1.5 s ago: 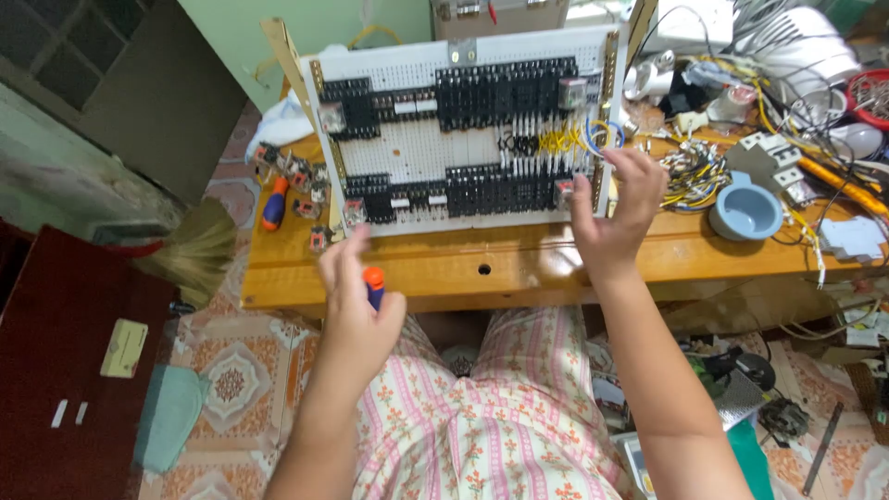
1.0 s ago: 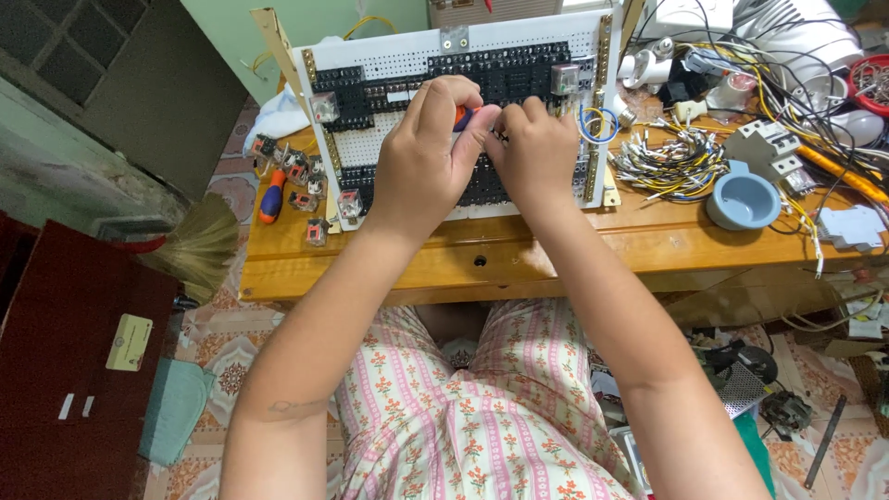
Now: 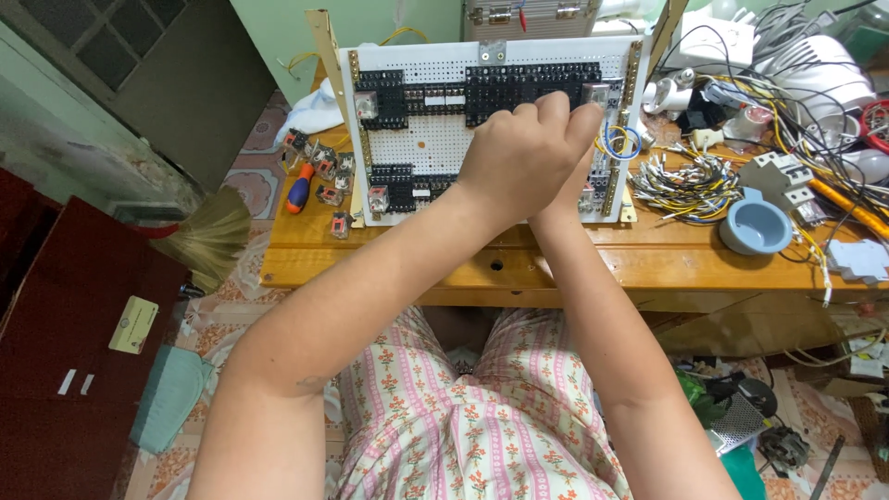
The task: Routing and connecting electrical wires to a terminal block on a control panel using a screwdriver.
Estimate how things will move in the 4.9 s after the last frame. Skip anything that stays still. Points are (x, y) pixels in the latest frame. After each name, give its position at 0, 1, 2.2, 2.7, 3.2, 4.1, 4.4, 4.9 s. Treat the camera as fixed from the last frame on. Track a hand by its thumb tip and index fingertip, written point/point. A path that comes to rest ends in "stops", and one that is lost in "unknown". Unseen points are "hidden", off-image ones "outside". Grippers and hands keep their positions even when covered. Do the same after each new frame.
orange and blue screwdriver: hidden hidden (424, 231) (446, 242) (447, 248) stops
short black jumper wire: hidden hidden (518, 139) (511, 142) (517, 122) (519, 160) (534, 149) (536, 115)
left hand: (582, 113)/(568, 127) (575, 108)/(563, 48) (413, 243)/(393, 220) (435, 253)/(416, 232) (435, 258)/(408, 232) stops
right hand: (528, 132)/(529, 140) (530, 143)/(551, 116) (521, 136)/(523, 136) (516, 139)/(511, 140) (534, 108)/(520, 97) (490, 156)/(499, 146) (502, 142)/(511, 133) (522, 137)/(519, 133)

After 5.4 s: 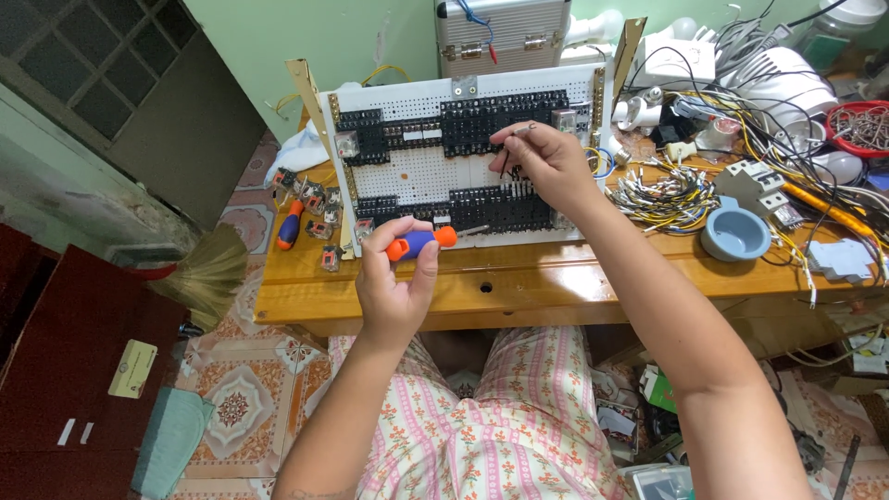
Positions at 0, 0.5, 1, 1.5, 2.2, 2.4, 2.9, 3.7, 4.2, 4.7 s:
orange and blue screwdriver: (439, 237) (454, 219) (468, 219) (493, 213) (507, 223) (510, 217) (517, 204) stops
short black jumper wire: (507, 147) (505, 146) (504, 152) (509, 151) (509, 150) (510, 151) (513, 148) (516, 152) (515, 165) (513, 152)
left hand: (432, 246)/(407, 221) (456, 233)/(439, 210) (473, 236)/(460, 213) (503, 232)/(499, 213) (516, 241)/(533, 227) (538, 234)/(543, 217) (541, 219)/(541, 188) (543, 220)/(532, 165) (534, 222)/(529, 174) (534, 230)/(548, 184)
right hand: (509, 136)/(494, 140) (512, 131)/(495, 143) (500, 175)/(501, 168) (501, 175)/(502, 168) (500, 176)/(501, 167) (503, 174)/(503, 164) (503, 177)/(500, 162) (499, 176)/(498, 162) (496, 175)/(501, 165) (500, 169)/(500, 161)

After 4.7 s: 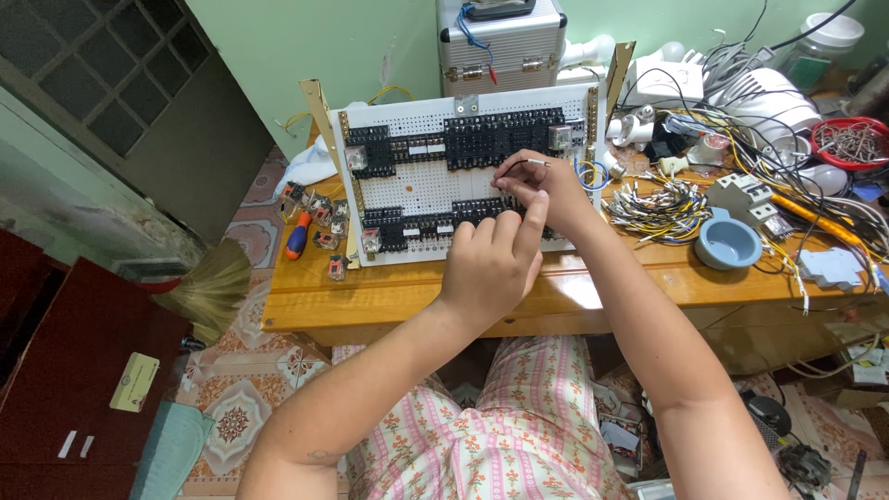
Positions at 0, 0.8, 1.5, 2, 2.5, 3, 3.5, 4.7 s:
orange and blue screwdriver: (508, 214) (510, 217) (474, 277) (473, 281) (456, 274) (438, 241) (479, 180) hidden
short black jumper wire: (510, 167) (531, 138) (663, 168) hidden hidden hidden hidden hidden
left hand: (530, 238)/(542, 195) (530, 238)/(534, 193) (474, 302)/(461, 279) (469, 303)/(453, 278) (442, 295)/(429, 273) (432, 266)/(420, 246) (486, 195)/(474, 175) (533, 162)/(547, 114)
right hand: (497, 183)/(498, 175) (515, 147)/(511, 148) (652, 156)/(648, 157) (659, 188)/(652, 191) (644, 167)/(634, 160) (525, 180)/(525, 178) (500, 183)/(506, 179) (509, 165)/(512, 174)

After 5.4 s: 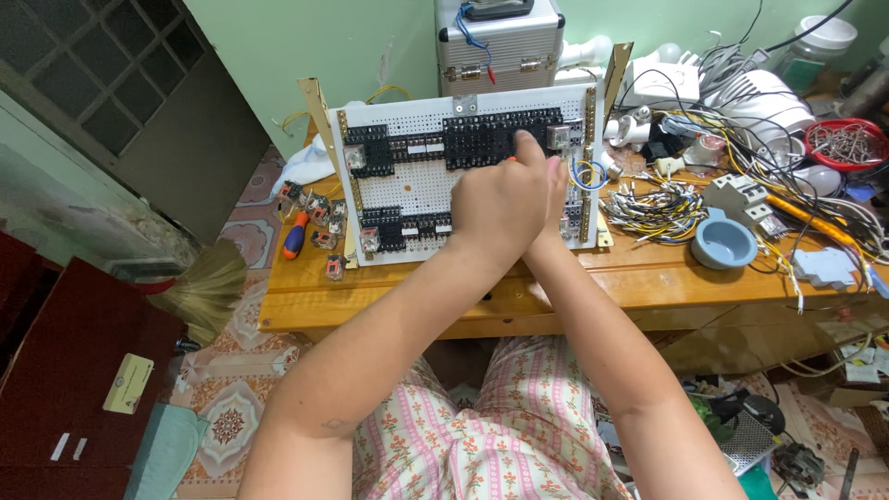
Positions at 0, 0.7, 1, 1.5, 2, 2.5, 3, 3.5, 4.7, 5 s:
orange and blue screwdriver: (511, 160) (502, 202) (431, 287) (428, 278) (484, 226) (514, 233) hidden hidden (515, 222) (520, 218)
short black jumper wire: hidden hidden (505, 185) (498, 171) (515, 158) (516, 149) (513, 151) (514, 150) (505, 172) (500, 177)
left hand: (551, 167)/(521, 135) (521, 205)/(499, 164) (383, 289)/(392, 264) (395, 286)/(399, 274) (481, 245)/(472, 227) (519, 239)/(514, 219) (544, 236)/(547, 212) (545, 225)/(527, 192) (544, 244)/(530, 227) (544, 244)/(543, 212)
right hand: (520, 175)/(521, 163) (510, 181)/(510, 184) (488, 185)/(497, 189) (505, 139)/(497, 149) (534, 137)/(521, 143) (528, 139)/(515, 144) (526, 142)/(514, 143) (525, 141)/(513, 145) (508, 159)/(493, 156) (495, 179)/(485, 159)

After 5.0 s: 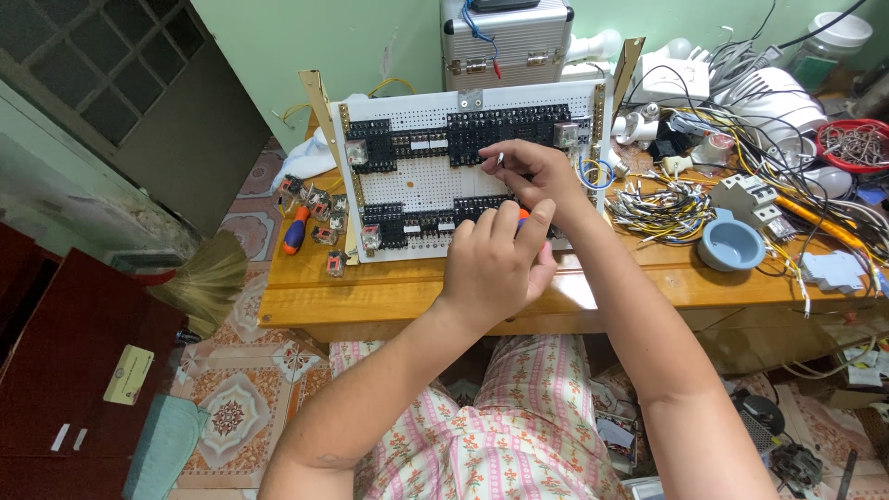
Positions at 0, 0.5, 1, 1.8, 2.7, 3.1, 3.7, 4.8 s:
orange and blue screwdriver: (522, 214) (528, 216) (520, 218) (522, 216) (348, 264) (354, 272) (358, 274) (362, 276)
short black jumper wire: (503, 171) (506, 172) (511, 167) (515, 156) (654, 147) (609, 162) (623, 167) hidden
left hand: (547, 240)/(545, 208) (553, 241)/(548, 215) (547, 241)/(537, 226) (540, 245)/(541, 226) (324, 283)/(323, 271) (329, 286)/(328, 274) stops
right hand: (497, 173)/(487, 153) (500, 171)/(491, 154) (507, 157)/(496, 143) (506, 157)/(500, 137) (650, 156)/(654, 146) (614, 170)/(611, 163) (630, 172)/(626, 163) (612, 192)/(611, 189)

